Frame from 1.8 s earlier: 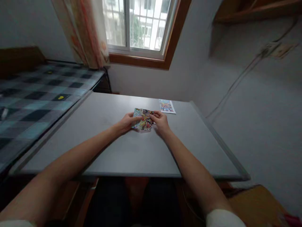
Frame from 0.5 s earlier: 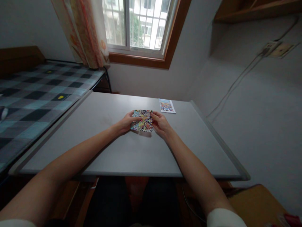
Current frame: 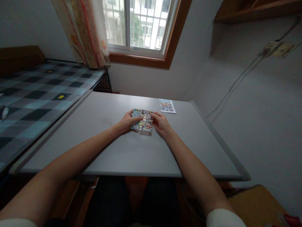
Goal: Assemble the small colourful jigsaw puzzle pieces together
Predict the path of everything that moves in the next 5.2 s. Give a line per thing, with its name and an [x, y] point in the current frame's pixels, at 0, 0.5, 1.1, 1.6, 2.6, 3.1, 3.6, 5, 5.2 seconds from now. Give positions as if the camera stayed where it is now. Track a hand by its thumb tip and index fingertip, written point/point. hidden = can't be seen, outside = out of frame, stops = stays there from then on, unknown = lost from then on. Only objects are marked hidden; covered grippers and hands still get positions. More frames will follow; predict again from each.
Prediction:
left hand: [143, 119]/[142, 113] [142, 116]/[140, 111] [143, 119]/[138, 111] [143, 118]/[137, 106] [144, 120]/[141, 112] [142, 117]/[141, 115] [145, 120]/[144, 119] stops
right hand: [149, 114]/[151, 114] [151, 112]/[152, 113] [146, 117]/[147, 116] [147, 115]/[149, 115] [149, 116]/[152, 115] [150, 113]/[153, 114] [146, 116]/[149, 116] [145, 116]/[146, 116] [144, 118]/[145, 116]

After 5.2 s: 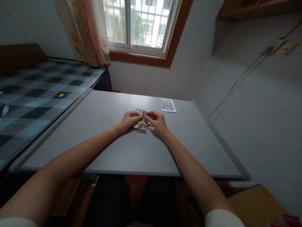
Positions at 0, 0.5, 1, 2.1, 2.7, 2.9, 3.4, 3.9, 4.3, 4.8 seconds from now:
colourful jigsaw puzzle section: [142, 118] [141, 118] [142, 117] [137, 112] [137, 111] [137, 111] [135, 110] [137, 110] [137, 111] [135, 109]
left hand: [144, 117]/[143, 117] [143, 116]/[142, 117] [144, 116]/[143, 116] [141, 114]/[141, 111] [141, 115]/[140, 109] [141, 116]/[140, 110] [141, 114]/[139, 108] [143, 117]/[143, 112] [143, 117]/[142, 112] [141, 114]/[140, 110]

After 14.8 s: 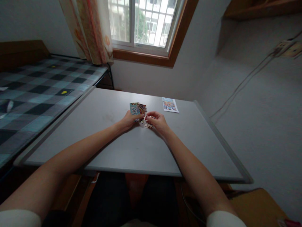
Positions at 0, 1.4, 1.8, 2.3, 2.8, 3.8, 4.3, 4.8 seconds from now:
colourful jigsaw puzzle section: [138, 112] [144, 115] [143, 115] [142, 115] [143, 115] stops
left hand: [146, 116]/[145, 111] [147, 117]/[147, 115] [147, 117]/[148, 115] [145, 116]/[146, 114] [145, 117]/[146, 115] [146, 119]/[147, 117] stops
right hand: [145, 118]/[147, 116] [149, 114]/[150, 115] [150, 115]/[150, 115] [150, 116]/[149, 114] [151, 112]/[151, 114] [154, 109]/[152, 113] [149, 113]/[150, 114] [150, 114]/[150, 113]

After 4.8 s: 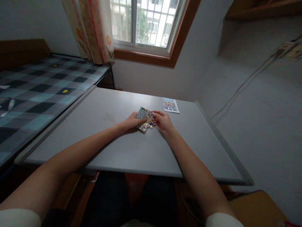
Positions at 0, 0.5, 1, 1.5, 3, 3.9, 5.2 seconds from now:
colourful jigsaw puzzle section: [144, 118] [144, 118] [142, 117] [138, 112] stops
left hand: [149, 121]/[148, 120] [148, 120]/[148, 118] [147, 119]/[149, 118] [145, 114]/[144, 110] [147, 117]/[146, 113] [149, 120]/[148, 118] [148, 118]/[146, 117]

